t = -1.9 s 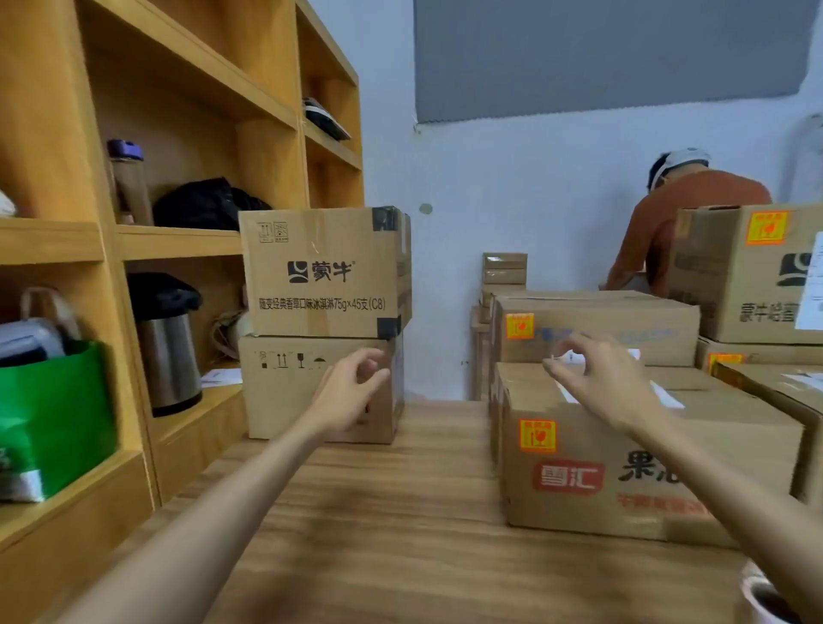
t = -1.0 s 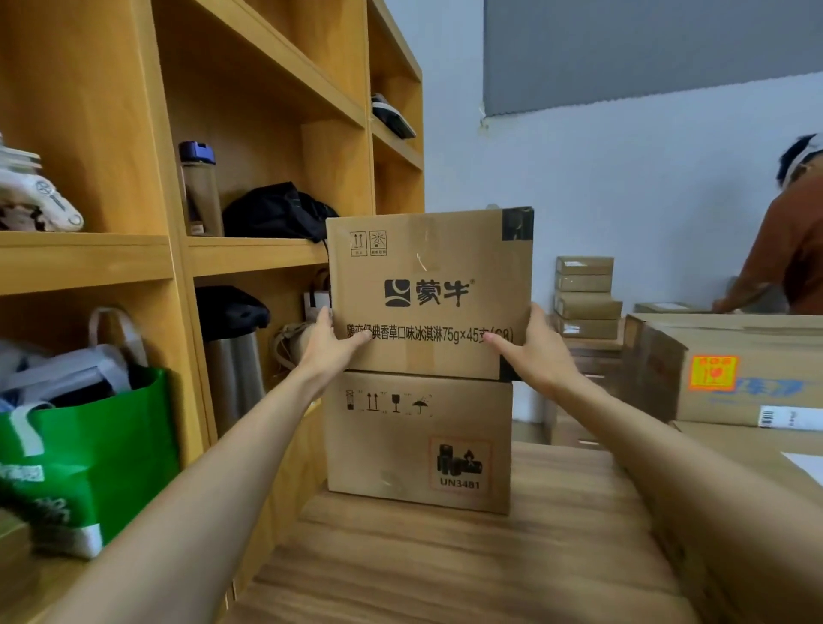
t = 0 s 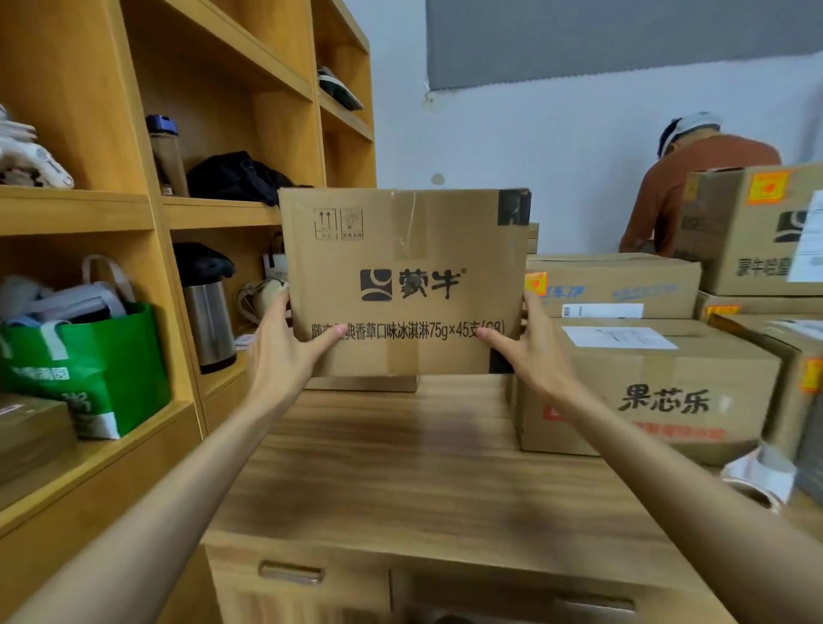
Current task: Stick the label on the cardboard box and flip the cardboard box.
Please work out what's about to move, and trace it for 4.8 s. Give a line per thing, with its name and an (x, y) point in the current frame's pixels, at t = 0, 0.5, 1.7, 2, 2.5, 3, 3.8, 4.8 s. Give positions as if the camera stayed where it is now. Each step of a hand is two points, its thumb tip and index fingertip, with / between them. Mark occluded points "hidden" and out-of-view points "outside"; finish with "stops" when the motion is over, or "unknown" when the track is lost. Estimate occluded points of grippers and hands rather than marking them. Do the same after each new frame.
brown Mengniu cardboard box with black corner tape: (406, 283) (420, 386) (416, 398) stops
roll of orange labels with white backing: (751, 497) (751, 497) (751, 497) (749, 518) (747, 523) (746, 521) stops
orange and yellow fragile sticker: hidden hidden hidden hidden (752, 539) (744, 535) (719, 523) (728, 527)
left hand: (345, 325)/(297, 286) (364, 429)/(316, 396) (650, 479)/(645, 452) (748, 522)/(761, 494) (719, 513)/(714, 465) (707, 510)/(693, 506) (699, 507)/(703, 511) (699, 501)/(710, 513)
right hand: (477, 328)/(503, 293) (490, 431)/(514, 389) (704, 459)/(717, 459) (781, 521)/(773, 506) (730, 523)/(767, 521) (749, 530)/(746, 515) (729, 511)/(752, 515) (740, 522)/(770, 516)

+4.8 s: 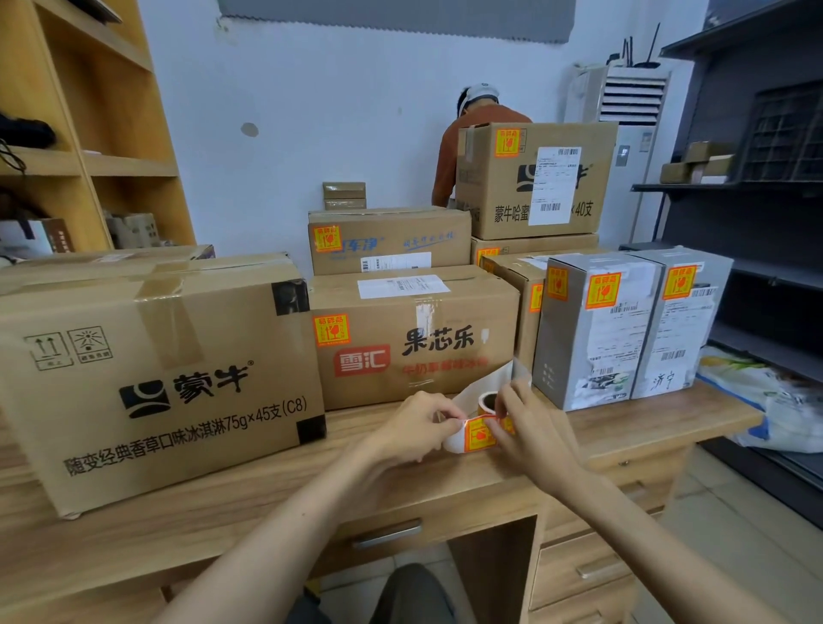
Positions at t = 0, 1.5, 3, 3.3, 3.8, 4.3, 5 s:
orange and yellow fragile sticker: (478, 432) (472, 436) (502, 409) (448, 372) (370, 364) (206, 363) (114, 387)
left hand: (459, 417)/(468, 424) (461, 416)/(471, 420) (460, 396)/(457, 386) (453, 388)/(447, 386) (352, 371)/(358, 366) (178, 375)/(187, 371) (86, 381)/(88, 381)
right hand: (486, 425)/(503, 415) (472, 418)/(473, 422) (509, 390)/(507, 403) (462, 375)/(454, 385) (394, 358)/(397, 363) (226, 367)/(230, 372) (136, 376)/(139, 379)

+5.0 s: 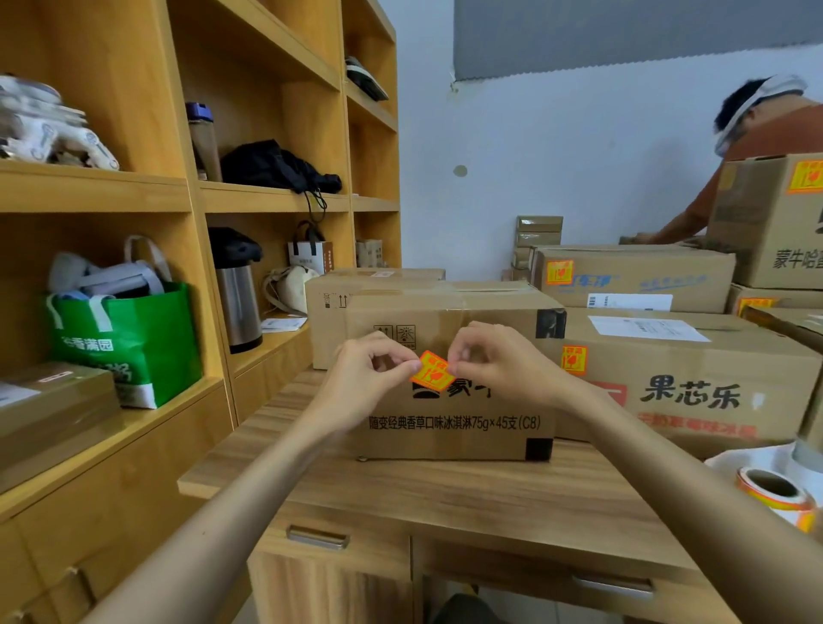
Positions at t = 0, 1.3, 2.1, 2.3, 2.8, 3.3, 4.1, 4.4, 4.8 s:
brown Mengniu cardboard box with black corner tape: (453, 376) (453, 376) (453, 376) (453, 376) (453, 376) (453, 376) (451, 383) (432, 389) (432, 386)
orange and yellow fragile sticker: (433, 372) (371, 334) (371, 336) (374, 339) (375, 338) (374, 339) (369, 354) (367, 358) (379, 354)
left hand: (417, 364)/(419, 364) (358, 330)/(355, 335) (359, 326)/(359, 299) (361, 324)/(358, 305) (373, 349)/(355, 310) (361, 327)/(354, 309) (356, 359)/(349, 324) (343, 349)/(339, 324) (321, 301)/(315, 286)
right hand: (448, 367)/(451, 370) (390, 327)/(392, 336) (383, 323)/(403, 308) (389, 320)/(406, 311) (384, 352)/(408, 312) (387, 325)/(408, 312) (380, 347)/(392, 319) (377, 351)/(380, 322) (340, 356)/(396, 325)

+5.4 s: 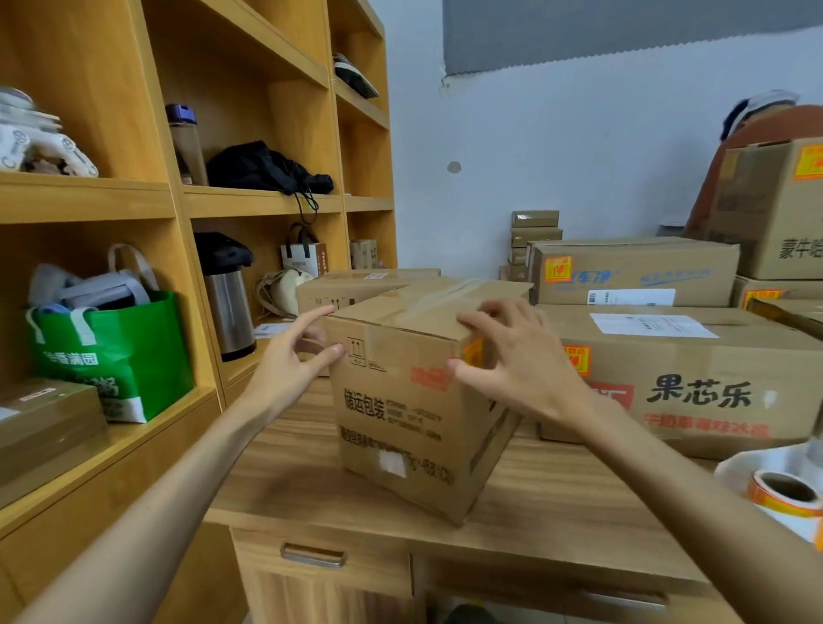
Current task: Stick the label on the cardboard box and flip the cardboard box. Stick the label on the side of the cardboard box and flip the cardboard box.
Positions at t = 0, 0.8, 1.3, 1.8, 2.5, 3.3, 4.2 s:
brown Mengniu cardboard box with black corner tape: (427, 392) (494, 379) (498, 385) stops
roll of orange labels with white backing: (783, 504) (783, 504) (783, 504) (810, 514) (786, 510) (785, 505) (800, 502)
orange and yellow fragile sticker: hidden hidden outside outside (768, 520) (763, 516) (765, 524)
left hand: (341, 345)/(338, 306) (434, 344)/(427, 314) (613, 427)/(608, 402) (801, 530)/(795, 512) (705, 480)/(698, 475) (718, 490)/(719, 496) (721, 498)/(741, 511)
right hand: (451, 359)/(458, 321) (568, 333)/(556, 304) (672, 406)/(677, 405) outside (754, 510)/(769, 501) (746, 504)/(765, 498) (732, 508)/(759, 521)

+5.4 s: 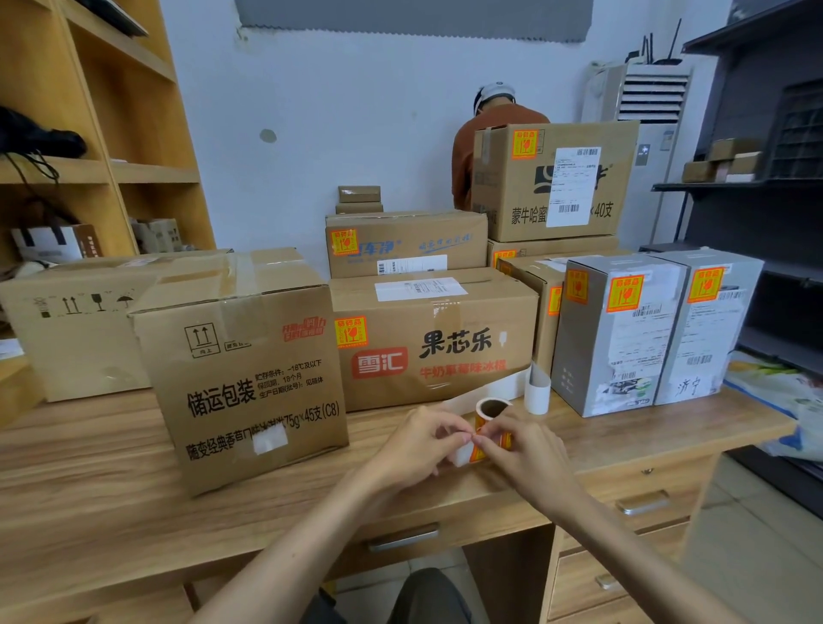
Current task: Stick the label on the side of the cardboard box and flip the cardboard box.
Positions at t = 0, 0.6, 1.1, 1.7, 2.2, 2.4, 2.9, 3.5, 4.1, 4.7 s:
roll of orange labels with white backing: (492, 423) (494, 419) (492, 421) (470, 429) stops
orange and yellow fragile sticker: (480, 448) (480, 442) (534, 437) (454, 385) (373, 374) (329, 377) (174, 354) (172, 339) stops
left hand: (468, 431)/(479, 437) (458, 422)/(465, 427) (454, 418)/(462, 414) (447, 377)/(446, 386) (352, 376)/(355, 385) (307, 381)/(312, 387) (154, 354)/(155, 367) (149, 334)/(148, 349) (146, 329)/(123, 296) (154, 320)/(144, 308)
right hand: (472, 437)/(480, 444) (499, 445)/(502, 453) (551, 435)/(554, 443) (455, 404)/(466, 411) (399, 367)/(400, 377) (352, 373)/(354, 380) (196, 347)/(205, 359) (197, 330)/(204, 343) (201, 311)/(231, 298) (187, 318)/(220, 303)

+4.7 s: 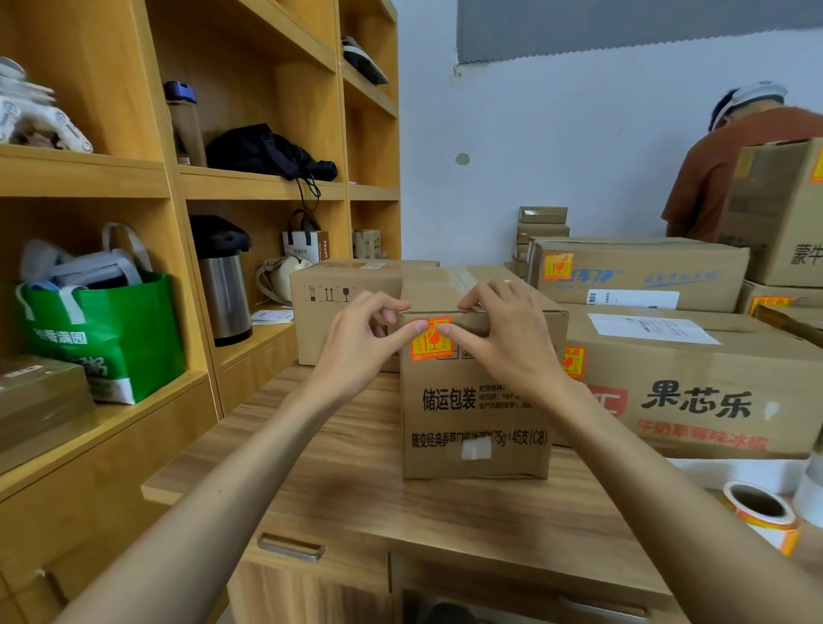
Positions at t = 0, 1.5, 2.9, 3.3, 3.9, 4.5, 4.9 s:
brown Mengniu cardboard box with black corner tape: (478, 381) (479, 379) (365, 386) (359, 385) (434, 242) (613, 170) (665, 138)
orange and yellow fragile sticker: hidden hidden (278, 350) (267, 343) (321, 164) (520, 102) (585, 76)
left hand: (420, 321)/(411, 309) (416, 348)/(408, 305) (279, 362)/(238, 311) (301, 430)/(254, 361) (353, 283)/(315, 213) (532, 199)/(508, 146) (590, 162)/(569, 120)
right hand: (443, 324)/(465, 313) (449, 344)/(465, 310) (449, 347)/(480, 332) (430, 382)/(444, 352) (525, 256)/(545, 229) (705, 187)/(737, 164) (750, 152)/(774, 137)

